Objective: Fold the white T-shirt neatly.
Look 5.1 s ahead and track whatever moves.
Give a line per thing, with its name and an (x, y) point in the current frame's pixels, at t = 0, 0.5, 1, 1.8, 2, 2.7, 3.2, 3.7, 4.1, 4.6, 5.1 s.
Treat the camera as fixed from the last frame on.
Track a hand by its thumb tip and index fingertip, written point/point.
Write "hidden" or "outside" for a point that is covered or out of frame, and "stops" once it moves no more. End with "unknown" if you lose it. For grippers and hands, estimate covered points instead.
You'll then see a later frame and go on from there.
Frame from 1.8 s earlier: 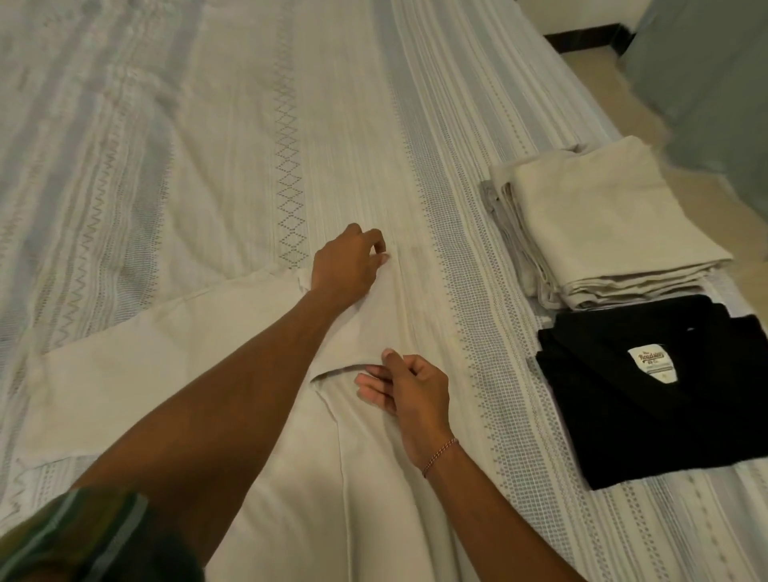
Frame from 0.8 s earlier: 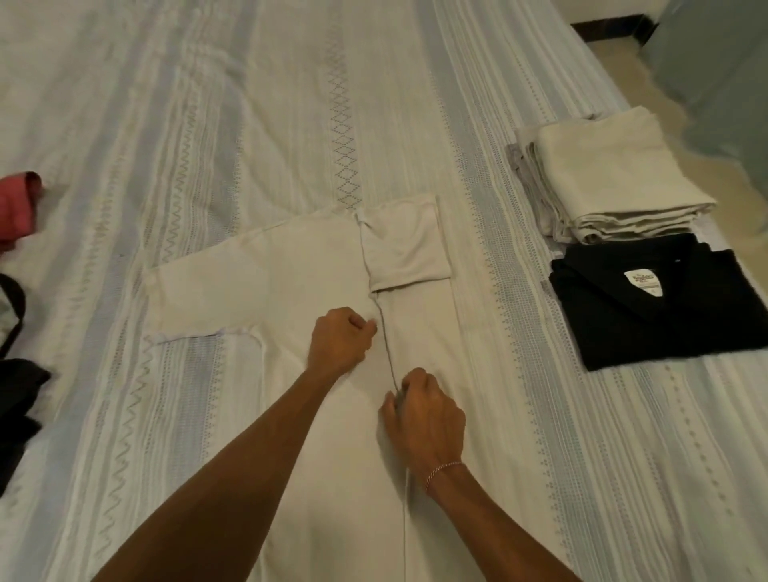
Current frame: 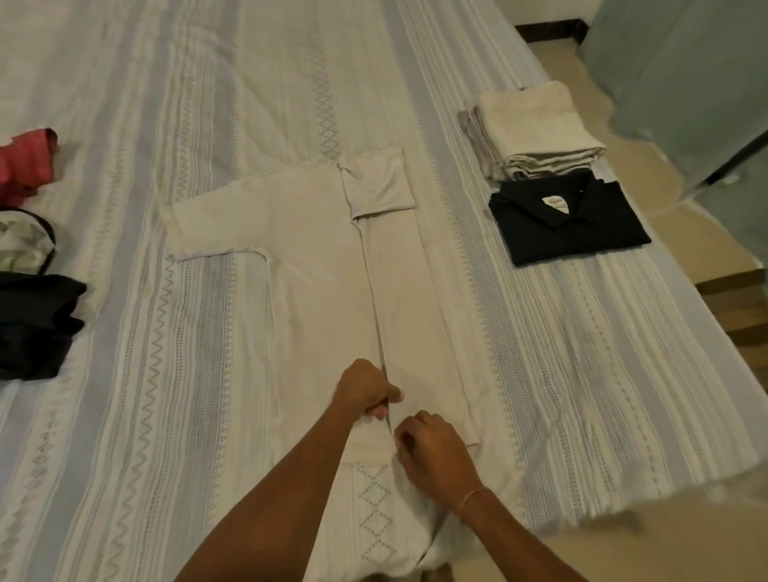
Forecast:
white T-shirt: (348, 300) (350, 305) (345, 310) (324, 307) (331, 295) (368, 300) (377, 300) (380, 292) (375, 292) (362, 261) (344, 221)
left hand: (402, 401)/(385, 404) (409, 440)/(389, 451) (297, 403)/(276, 416) (288, 442)/(272, 450) (283, 412)/(277, 428) (360, 403)/(365, 386) (397, 427)/(385, 408) (385, 404)/(351, 366) (334, 317)/(330, 328) (254, 241)/(239, 258) (308, 165)/(297, 151)
right hand: (401, 448)/(400, 445) (467, 432)/(482, 449) (380, 427)/(381, 411) (255, 313)/(279, 301) (261, 288)/(282, 280) (348, 256)/(349, 261) (369, 258)/(373, 264) (352, 347)/(342, 313) (336, 292)/(341, 268) (332, 287)/(338, 266) (299, 131)/(299, 152)

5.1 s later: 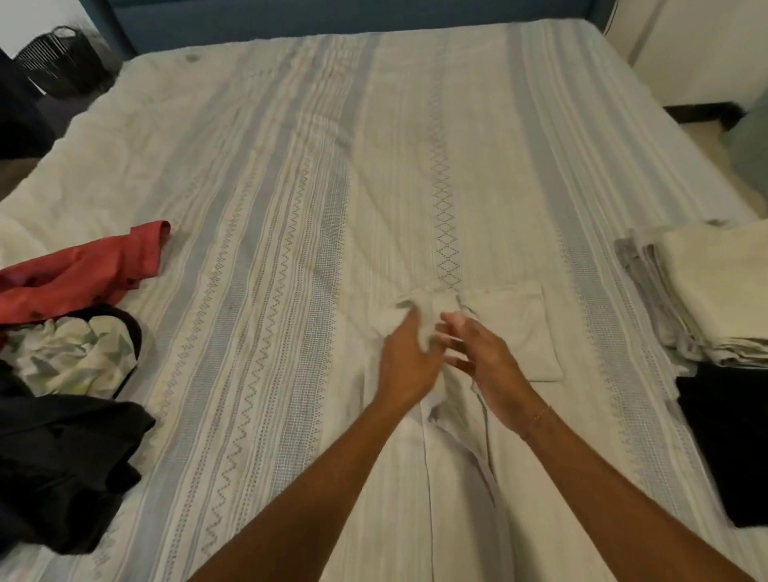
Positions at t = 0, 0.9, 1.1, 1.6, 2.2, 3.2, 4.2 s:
white T-shirt: (486, 438) (501, 416) (497, 414) (494, 421) (496, 420) (488, 425) (499, 465)
left hand: (438, 332)/(424, 304) (407, 297)/(401, 308) (405, 284)/(404, 293) (405, 290)/(407, 301) (426, 304)/(414, 300) (419, 303)/(424, 309) (468, 401)/(467, 365)
right hand: (447, 315)/(431, 321) (556, 304)/(541, 298) (567, 306)/(554, 297) (560, 314)/(550, 313) (570, 315)/(562, 335) (440, 345)/(456, 311) (463, 425)/(474, 383)

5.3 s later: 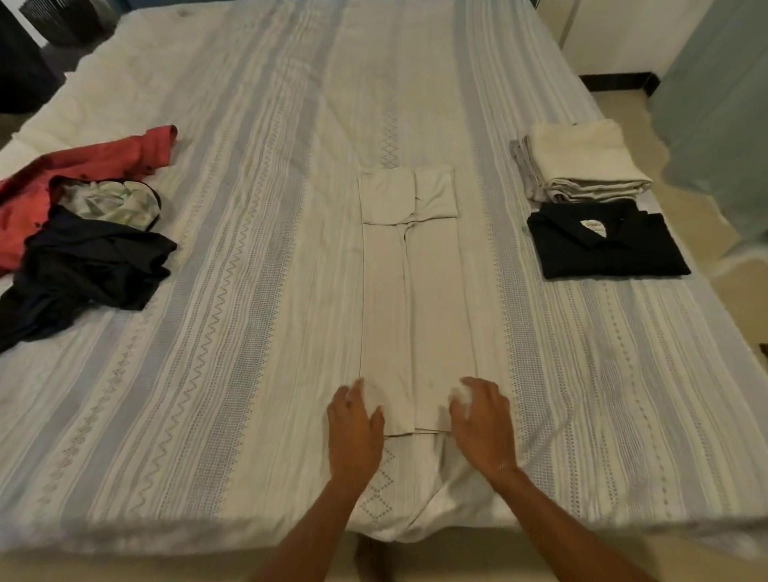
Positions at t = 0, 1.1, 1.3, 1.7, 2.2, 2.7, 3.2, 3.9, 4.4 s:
white T-shirt: (414, 294) (412, 293) (411, 281) (413, 271) (411, 267) (412, 271) (411, 287) (412, 251) (414, 259)
left hand: (379, 405)/(359, 385) (369, 371)/(379, 375) (370, 328)/(376, 333) (367, 306)/(366, 312) (414, 329)/(409, 302) (375, 369)/(376, 339) (333, 403)/(352, 367) (357, 271)/(357, 283) (366, 260)/(363, 268)
right hand: (452, 396)/(461, 384) (475, 367)/(467, 379) (471, 319)/(464, 334) (460, 302)/(461, 314) (421, 329)/(425, 303) (463, 365)/(454, 332) (504, 425)/(465, 376) (459, 264)/(466, 285) (456, 256)/(461, 275)

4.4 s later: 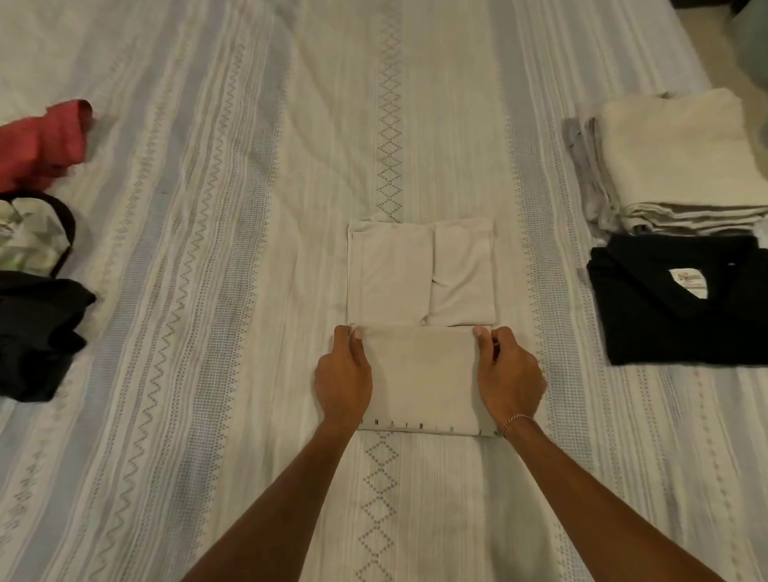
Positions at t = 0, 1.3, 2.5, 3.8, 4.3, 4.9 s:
white T-shirt: (422, 326) (416, 348) (419, 297) (420, 294) (415, 314) (436, 357)
left hand: (353, 331)/(350, 335) (349, 435)/(349, 394) (359, 262)/(346, 273) (338, 266)/(359, 283) (334, 274)/(379, 302) (367, 300)/(368, 321)
right hand: (484, 329)/(489, 351) (491, 456)/(477, 415) (475, 251)/(488, 260) (373, 276)/(372, 273) (465, 277)/(452, 265) (505, 312)/(506, 328)

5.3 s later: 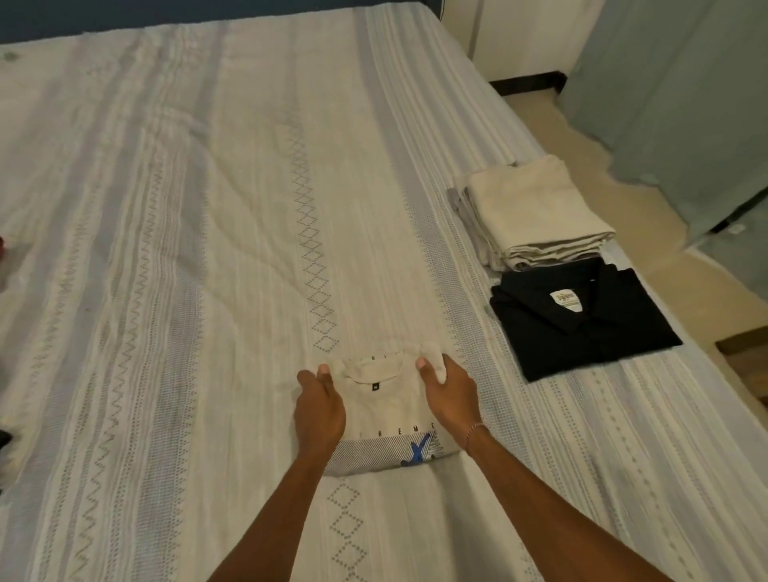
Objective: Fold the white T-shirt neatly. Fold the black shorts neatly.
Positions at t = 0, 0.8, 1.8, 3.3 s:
white T-shirt: (386, 410) (610, 315) (595, 303) outside
left hand: (319, 366)/(322, 387) (525, 281)/(515, 281) (574, 309)/(552, 285) outside
right hand: (423, 356)/(420, 363) (634, 276)/(624, 276) (583, 303)/(583, 277) outside

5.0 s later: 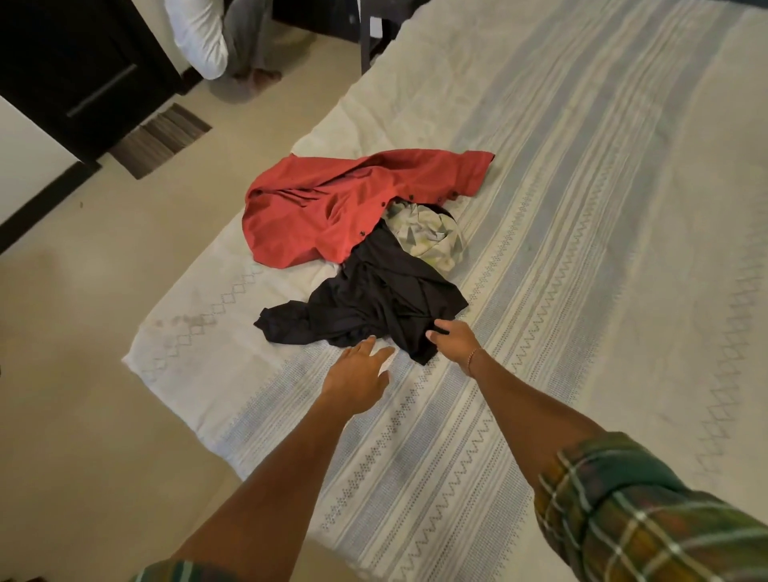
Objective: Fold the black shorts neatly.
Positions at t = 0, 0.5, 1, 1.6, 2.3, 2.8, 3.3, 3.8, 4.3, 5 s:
black shorts: (378, 300) (366, 295) (497, 356) outside hidden hidden hidden hidden hidden hidden
left hand: (386, 367)/(389, 340) (429, 339)/(396, 309) (473, 232)/(485, 253) unknown
right hand: (425, 336)/(434, 325) (419, 295)/(421, 297) (552, 277)/(553, 215) outside unknown

